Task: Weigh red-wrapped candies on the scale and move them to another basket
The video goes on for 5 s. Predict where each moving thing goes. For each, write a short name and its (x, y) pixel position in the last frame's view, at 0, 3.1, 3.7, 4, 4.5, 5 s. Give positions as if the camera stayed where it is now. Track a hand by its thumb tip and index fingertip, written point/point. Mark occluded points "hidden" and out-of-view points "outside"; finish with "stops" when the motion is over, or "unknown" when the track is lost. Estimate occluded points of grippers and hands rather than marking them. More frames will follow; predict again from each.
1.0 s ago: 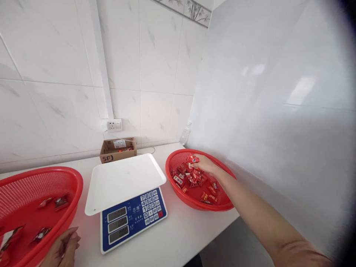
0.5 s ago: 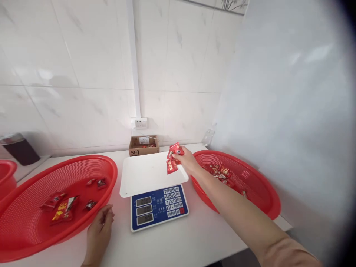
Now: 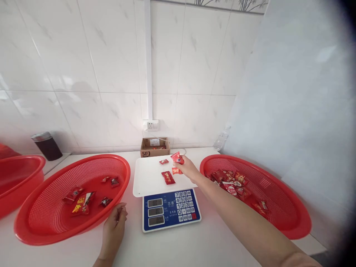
handful of red-wrapped candies: (174, 165) (167, 172) stops
red candy with gold print: hidden (244, 195) (167, 175) (155, 180) stops
right hand: (175, 163)/(175, 159) (247, 200)/(242, 194) (173, 175)/(166, 171) (182, 185)/(175, 179) (206, 217)/(205, 214) (206, 219)/(205, 214)

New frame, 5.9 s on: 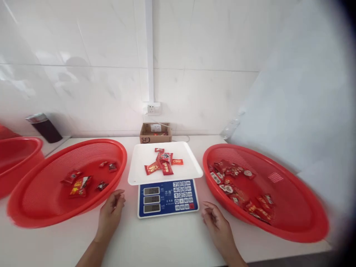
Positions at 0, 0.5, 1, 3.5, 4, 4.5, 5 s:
handful of red-wrapped candies: (166, 161) (166, 161) (166, 161) (166, 161) (166, 161) (167, 162) (157, 149)
red candy with gold print: (152, 168) (152, 168) (152, 168) (152, 168) (152, 168) (148, 168) (123, 174)
small orange-red candy: hidden hidden (256, 204) (175, 168) stops
red plastic basket: (17, 162) hidden hidden (33, 178) (66, 170) stops
right hand: (203, 212)/(202, 206) (259, 192)/(253, 189) (265, 206)/(264, 206) (200, 217)/(198, 216) stops

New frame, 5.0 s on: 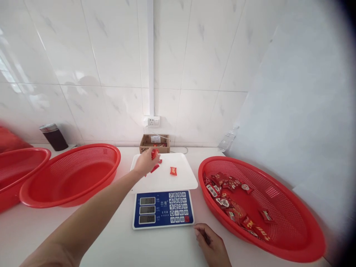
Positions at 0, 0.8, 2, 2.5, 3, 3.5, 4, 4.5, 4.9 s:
handful of red-wrapped candies: (155, 159) (92, 176) stops
red candy with gold print: (120, 182) (70, 191) stops
small orange-red candy: (174, 171) (173, 171) (107, 171) stops
handful of candies with large orange-red packet: hidden hidden (225, 197) (232, 189) (231, 177) (168, 166) (167, 170) (165, 169) (166, 172)
left hand: (158, 154)/(155, 151) (175, 166)/(169, 157) unknown
right hand: (194, 229)/(193, 232) (195, 230)/(193, 231) (231, 220)/(220, 192) (234, 201)/(232, 196) (230, 175)/(232, 170) (169, 162)/(171, 158) (170, 163)/(169, 167) (165, 173)/(169, 160) (197, 166)/(196, 159)

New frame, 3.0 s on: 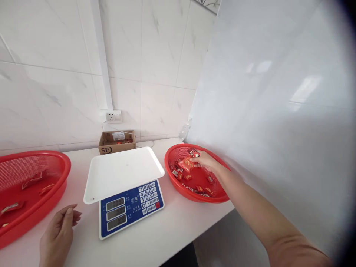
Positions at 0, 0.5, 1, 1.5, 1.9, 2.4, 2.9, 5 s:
handful of candies with large orange-red packet: (189, 160) (135, 162) (135, 167) stops
handful of red-and-white candies: hidden hidden hidden hidden hidden (176, 174) (183, 161) (136, 178)
right hand: (188, 159)/(189, 154) (136, 158)/(138, 154) (136, 159)/(137, 163) (132, 171)/(135, 157) (162, 157)/(162, 151) (177, 185)/(174, 179) (183, 166)/(182, 165) (199, 196)/(199, 195)

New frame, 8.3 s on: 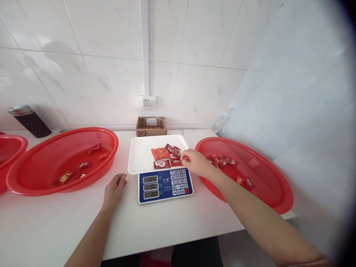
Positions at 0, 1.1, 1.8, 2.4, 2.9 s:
small orange-red candy: (186, 158) (186, 158) (185, 156) (207, 147) (221, 155)
dark red candy with white label: (184, 157) (195, 143) hidden hidden hidden
right hand: (183, 159)/(181, 162) (194, 136)/(193, 134) (187, 158)/(184, 158) (205, 150)/(204, 151) (217, 158)/(220, 160)

